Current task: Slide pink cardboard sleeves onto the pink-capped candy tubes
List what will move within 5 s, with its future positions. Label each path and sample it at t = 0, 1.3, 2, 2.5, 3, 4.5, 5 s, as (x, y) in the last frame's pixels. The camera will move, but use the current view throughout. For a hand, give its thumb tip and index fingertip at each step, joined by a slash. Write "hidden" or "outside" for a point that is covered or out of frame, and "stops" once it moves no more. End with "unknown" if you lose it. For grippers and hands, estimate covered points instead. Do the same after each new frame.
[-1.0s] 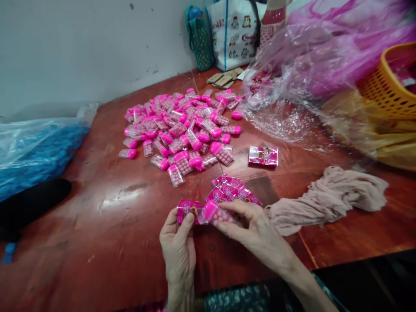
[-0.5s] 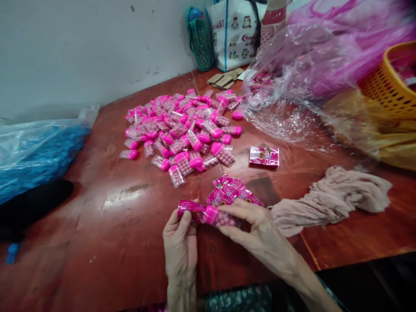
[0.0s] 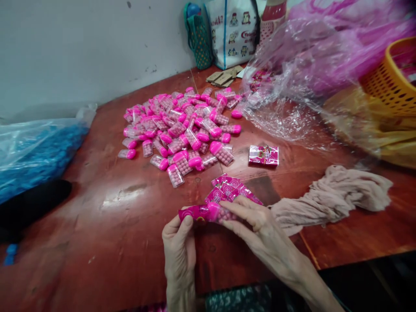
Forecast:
pink printed sleeve: (194, 213) (199, 215) (207, 215) (199, 215) (196, 218) (198, 197) (199, 198)
pink-capped candy tube: (222, 213) (233, 214) (239, 210) (230, 206) (229, 215) (230, 217) (231, 221)
left hand: (192, 216)/(191, 212) (199, 213)/(205, 206) (214, 220)/(216, 208) (204, 215)/(204, 216) (202, 218)/(202, 213) (212, 210)/(211, 202) (213, 213)/(215, 203)
right hand: (229, 223)/(219, 204) (238, 215)/(230, 208) (243, 210)/(236, 202) (237, 207)/(233, 198) (233, 219)/(229, 210) (228, 227)/(223, 217) (227, 234)/(220, 225)

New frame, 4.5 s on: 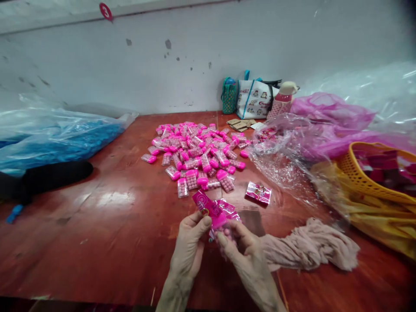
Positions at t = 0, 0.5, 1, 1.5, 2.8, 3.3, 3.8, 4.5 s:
pink printed sleeve: (205, 205) (205, 205) (203, 206) (200, 208) (213, 218) (211, 225) (208, 228) (199, 224)
pink-capped candy tube: (223, 229) (223, 231) (220, 234) (218, 236) (233, 228) (231, 225) stops
left hand: (213, 216)/(212, 212) (214, 218)/(215, 213) (211, 218)/(216, 215) (211, 219)/(214, 216) (215, 227)/(220, 232) (199, 216)/(200, 210) (206, 221)/(208, 218) (195, 215)/(191, 214)
right hand: (220, 235)/(217, 229) (219, 238)/(214, 234) (217, 242)/(212, 235) (214, 243)/(211, 244) (232, 229)/(226, 221) (227, 230)/(219, 224) (228, 232)/(216, 224) (234, 227)/(234, 228)

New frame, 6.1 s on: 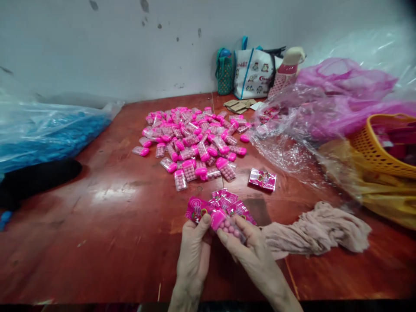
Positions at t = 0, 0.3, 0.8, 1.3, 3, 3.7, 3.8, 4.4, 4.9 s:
pink printed sleeve: (198, 211) (198, 211) (198, 215) (195, 221) (195, 228) hidden hidden hidden hidden
pink-capped candy tube: (226, 225) (220, 237) (220, 242) (213, 245) (201, 239) hidden hidden hidden hidden
beige cloth: (317, 231) (317, 231) (317, 231) (317, 231) (317, 231) (311, 235) (310, 235) (314, 238) (313, 240)
left hand: (211, 213)/(211, 212) (207, 222)/(211, 220) (210, 234)/(212, 228) (206, 240)/(206, 233) (203, 242)/(207, 243) unknown
right hand: (222, 231)/(221, 234) (214, 246)/(208, 234) (211, 247)/(210, 250) (204, 251)/(204, 249) (207, 245)/(203, 277) (296, 240)/(296, 223) (301, 241)/(299, 227) (314, 245)/(306, 238) (282, 227)/(279, 220)

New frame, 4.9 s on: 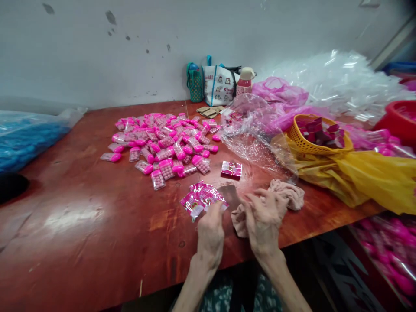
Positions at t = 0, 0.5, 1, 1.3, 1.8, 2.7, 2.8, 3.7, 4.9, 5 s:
pink printed sleeve: hidden (209, 203) (212, 206) (212, 208) (214, 209) (207, 207) (206, 207) (207, 212) (186, 217) (184, 216)
left hand: (221, 211)/(226, 205) (196, 209)/(193, 202) (213, 207)/(211, 204) (213, 207)/(210, 204) (212, 205)/(211, 208) (207, 204)/(204, 199) (207, 205)/(201, 196) (202, 211)/(196, 211) (177, 206)/(174, 206) (174, 206)/(171, 206)
right hand: (245, 199)/(244, 196) (223, 201)/(219, 200) (218, 208)/(218, 208) (221, 206)/(219, 219) (210, 213)/(215, 218) (215, 207)/(215, 225) (215, 207)/(214, 225) (212, 211)/(209, 209) (212, 174)/(208, 181) (204, 163)/(204, 163)

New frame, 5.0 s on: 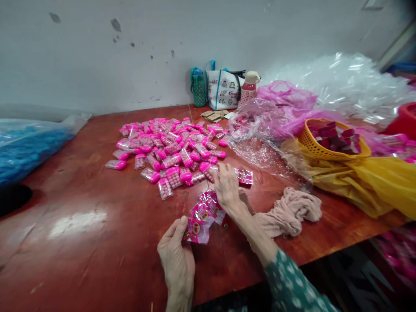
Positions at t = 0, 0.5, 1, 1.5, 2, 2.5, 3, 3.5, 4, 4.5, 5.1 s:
pink printed sleeve: (197, 231) (182, 225) (194, 226) (196, 212) (201, 210) (199, 208) (201, 207) (211, 211) (211, 217) (211, 217) (214, 218)
pink-capped candy tube: (209, 172) (219, 204) (214, 236) (217, 231) (219, 233) (215, 232) (214, 233) (219, 234) (217, 240) (211, 236) (215, 232)
left hand: (185, 219)/(182, 219) (171, 215)/(170, 215) (186, 215)/(184, 216) (200, 215)/(199, 212) (205, 223)/(214, 213) (207, 218)/(216, 212) (209, 217)/(213, 209) (222, 225)/(221, 219) (219, 226)/(224, 219) (216, 224)/(222, 220) (211, 226)/(226, 221)
right hand: (215, 172)/(215, 170) (218, 212)/(216, 214) (216, 249)/(210, 229) (221, 244)/(215, 224) (221, 244)/(212, 224) (221, 244)/(215, 224) (219, 243)/(214, 221) (222, 240)/(215, 235) (219, 252)/(211, 243) (217, 246)/(215, 254) (220, 239)/(215, 245)

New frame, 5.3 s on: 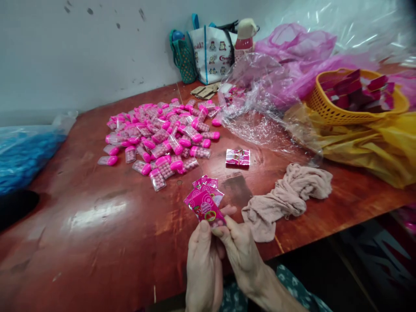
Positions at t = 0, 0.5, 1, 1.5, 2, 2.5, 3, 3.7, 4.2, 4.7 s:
pink printed sleeve: (207, 211) (205, 210) (147, 266) hidden hidden hidden hidden hidden hidden hidden
pink-capped candy tube: (210, 216) (207, 213) (148, 267) hidden hidden hidden hidden hidden hidden hidden
pink printed sleeve: hidden hidden hidden hidden (196, 206) (194, 220) (188, 217) (184, 219) (148, 223) (139, 221)
pink-capped candy tube: hidden hidden hidden hidden (175, 163) (175, 163) (175, 163) (175, 163) (174, 164) (185, 208)
left hand: (208, 220)/(222, 210) (202, 218)/(191, 199) (155, 252)/(149, 243) unknown
right hand: (212, 225)/(211, 238) (209, 227)/(207, 242) (227, 228)/(229, 216) (241, 199)/(239, 195) (214, 206)/(212, 198) (199, 217)/(199, 232) (197, 208)/(195, 220) (192, 211)/(190, 225) (179, 172)/(171, 162) (185, 205)/(171, 197)

